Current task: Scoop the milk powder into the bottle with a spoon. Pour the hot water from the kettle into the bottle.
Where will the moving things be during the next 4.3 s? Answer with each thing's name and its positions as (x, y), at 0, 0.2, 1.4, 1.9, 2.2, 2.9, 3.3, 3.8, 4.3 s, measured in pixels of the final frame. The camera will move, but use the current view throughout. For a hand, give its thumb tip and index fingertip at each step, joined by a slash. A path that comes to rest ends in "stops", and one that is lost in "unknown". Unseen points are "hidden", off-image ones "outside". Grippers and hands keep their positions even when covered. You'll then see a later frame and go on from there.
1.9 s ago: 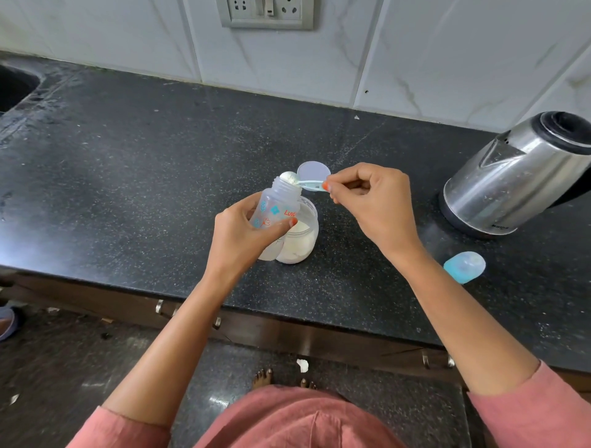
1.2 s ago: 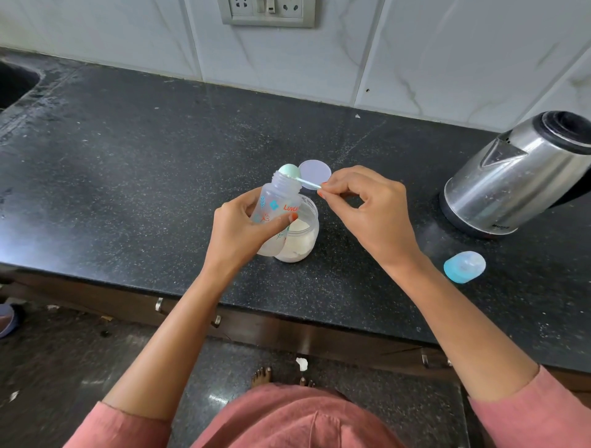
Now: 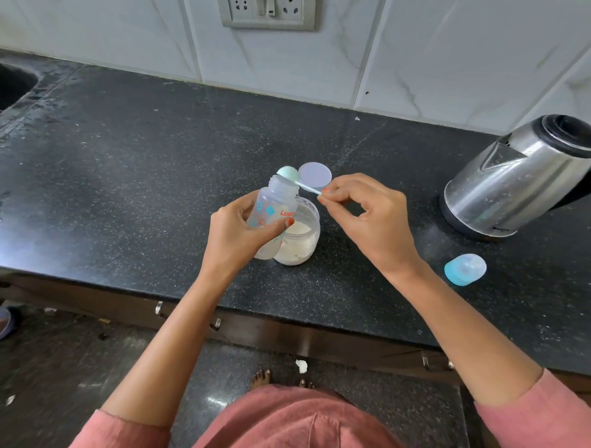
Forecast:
clear baby bottle: (273, 214) (273, 216) (255, 224) (289, 215) (364, 204) (461, 182) (454, 171) (445, 167) (422, 168)
light green measuring spoon: (299, 183) (299, 186) (292, 224) (295, 225) stops
steel electric kettle: (517, 178) (517, 178) (517, 178) (517, 178) (517, 178) (517, 178) (518, 179) (525, 176) (525, 163)
left hand: (293, 219)/(286, 192) (292, 221)/(284, 194) (273, 232)/(258, 202) (305, 226)/(292, 190) (383, 220)/(367, 183) (472, 194)/(463, 163) (464, 181)/(453, 152) (454, 177)/(444, 148) (433, 182)/(423, 153)
right hand: (326, 198)/(327, 202) (325, 200)/(324, 200) (297, 209)/(300, 212) (333, 210)/(337, 205) (410, 197)/(411, 195) outside outside outside outside

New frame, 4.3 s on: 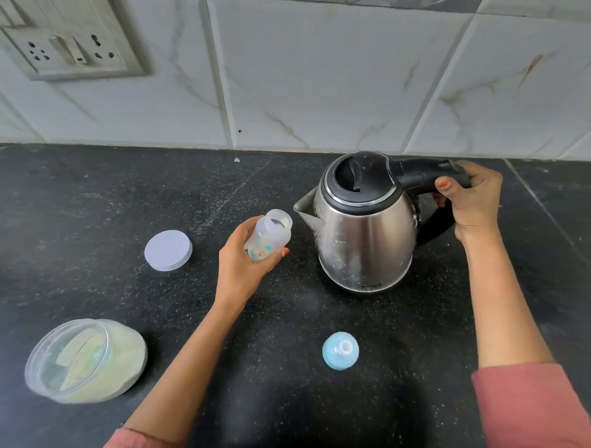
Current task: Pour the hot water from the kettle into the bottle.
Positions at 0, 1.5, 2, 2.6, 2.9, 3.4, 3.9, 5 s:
clear baby bottle: (268, 236) (241, 248) (239, 250) (234, 252) (234, 253) (233, 254) (234, 253) (241, 251)
steel electric kettle: (370, 223) (323, 220) (320, 220) (316, 221) stops
left hand: (286, 250)/(265, 219) (256, 261)/(235, 227) (253, 263)/(233, 230) (249, 266)/(229, 233) (249, 266)/(227, 233) (247, 267)/(226, 235) (248, 267)/(227, 235) (258, 263)/(237, 236)
right hand: (450, 162)/(436, 166) (351, 155)/(357, 146) (345, 155)/(348, 144) (340, 157)/(345, 146) (340, 154)/(347, 146) (339, 156)/(347, 147) (339, 158)/(345, 148) (335, 160)/(341, 146)

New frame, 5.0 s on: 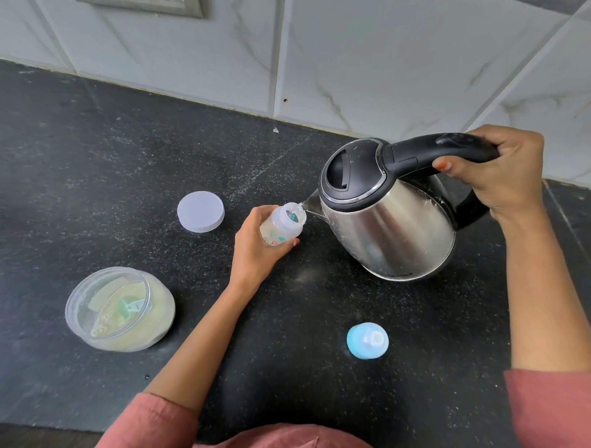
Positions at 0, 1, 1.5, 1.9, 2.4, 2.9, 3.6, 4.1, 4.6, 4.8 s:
clear baby bottle: (282, 225) (279, 226) (277, 226) (278, 226) (278, 226) (278, 225) (303, 223) (313, 234) (325, 237) (329, 239)
steel electric kettle: (389, 210) (386, 211) (385, 211) (385, 211) (385, 212) (386, 212) (415, 213) (442, 220) (448, 226) (450, 229)
left hand: (297, 241)/(279, 209) (295, 241)/(274, 210) (293, 241)/(274, 209) (293, 241)/(274, 209) (294, 241)/(273, 210) (294, 240)/(273, 209) (320, 238)/(300, 207) (330, 247)/(311, 216) (341, 251)/(322, 220) (345, 253)/(326, 221)
right hand: (444, 145)/(449, 132) (435, 145)/(428, 127) (431, 149)/(432, 130) (433, 147)/(431, 130) (433, 150)/(437, 129) (435, 151)/(439, 133) (515, 152)/(504, 142) (568, 181)/(542, 177) (578, 203)/(538, 196) (579, 207)/(540, 200)

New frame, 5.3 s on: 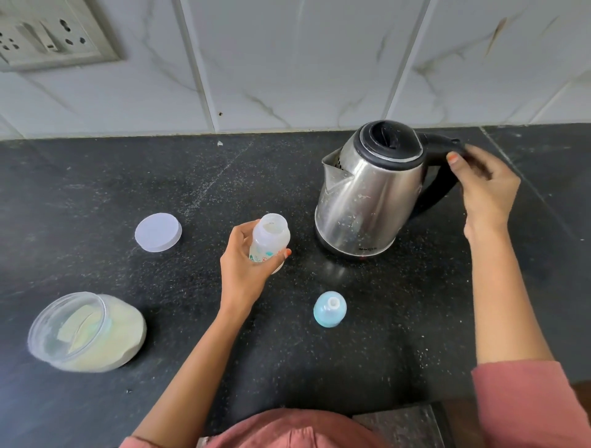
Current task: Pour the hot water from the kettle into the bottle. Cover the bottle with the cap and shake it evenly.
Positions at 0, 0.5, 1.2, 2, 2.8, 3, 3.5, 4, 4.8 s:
clear baby bottle: (269, 242) (253, 286) (246, 321) (242, 322) stops
blue bottle cap with clear dome: (330, 309) (330, 309) (329, 308) (242, 306) (243, 310) (246, 308) (243, 310) (240, 313) (246, 307)
left hand: (289, 252)/(263, 225) (274, 300)/(249, 270) (267, 338)/(245, 302) (263, 339)/(242, 299) (262, 336)/(246, 298) stops
right hand: (450, 153)/(462, 141) (352, 251)/(356, 238) (317, 323)/(331, 285) (236, 330)/(237, 272) (236, 341)/(252, 271) (244, 337)/(251, 285) (246, 337)/(244, 290) (237, 341)/(238, 285) (236, 331)/(250, 288)

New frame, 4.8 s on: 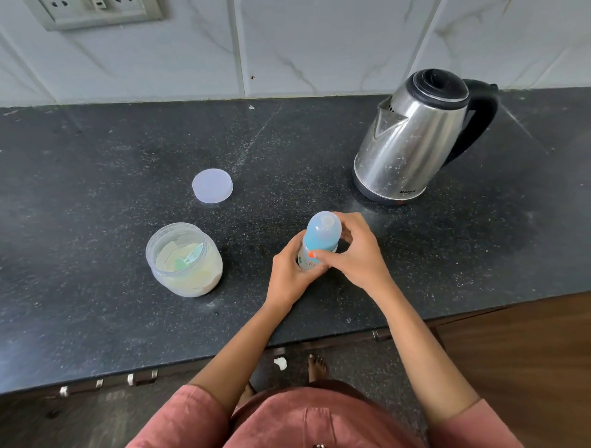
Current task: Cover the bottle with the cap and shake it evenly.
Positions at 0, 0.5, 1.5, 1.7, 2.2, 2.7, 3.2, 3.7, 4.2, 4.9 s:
clear baby bottle: (313, 254) (314, 254) (314, 252) (314, 253) (314, 253) (315, 253) (315, 255) (373, 225) (388, 219) (349, 248)
blue bottle cap with clear dome: (322, 232) (323, 232) (322, 232) (321, 232) (322, 233) (323, 233) (321, 233) (413, 194) (435, 203) (381, 200)
left hand: (330, 262)/(317, 228) (330, 262)/(316, 229) (332, 259)/(321, 228) (334, 259)/(320, 228) (332, 260)/(321, 229) (332, 259)/(320, 231) (324, 265)/(316, 231) (295, 241)/(282, 214) (292, 239)/(278, 222) (291, 239)/(278, 220)
right hand: (312, 254)/(322, 217) (313, 254)/(322, 218) (313, 258)/(317, 215) (316, 258)/(311, 212) (312, 253)/(318, 218) (306, 249)/(319, 216) (304, 263)/(320, 226) (379, 211)/(383, 203) (403, 204)/(398, 197) (360, 223)/(356, 216)

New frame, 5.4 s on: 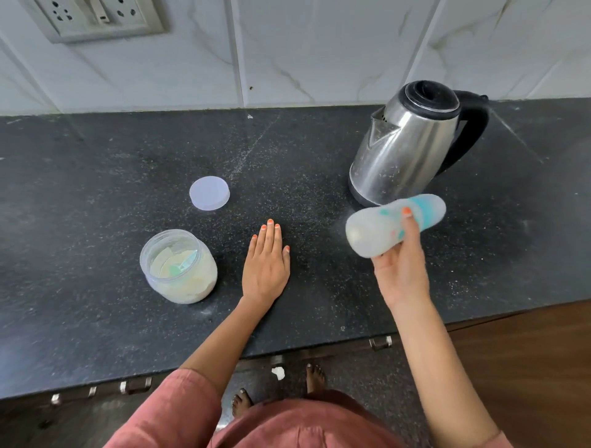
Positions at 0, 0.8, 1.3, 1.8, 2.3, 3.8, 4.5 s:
clear baby bottle: (379, 229) (349, 264) (355, 249) (361, 251) (358, 252) (373, 234) (377, 235)
blue bottle cap with clear dome: (425, 211) (380, 214) (395, 209) (399, 206) (397, 211) (417, 200) (425, 202)
right hand: (399, 211)/(389, 205) (356, 237)/(355, 229) (365, 226)/(363, 219) (372, 219)/(367, 217) (365, 228)/(364, 221) (391, 209)/(384, 205) (393, 208)/(386, 204)

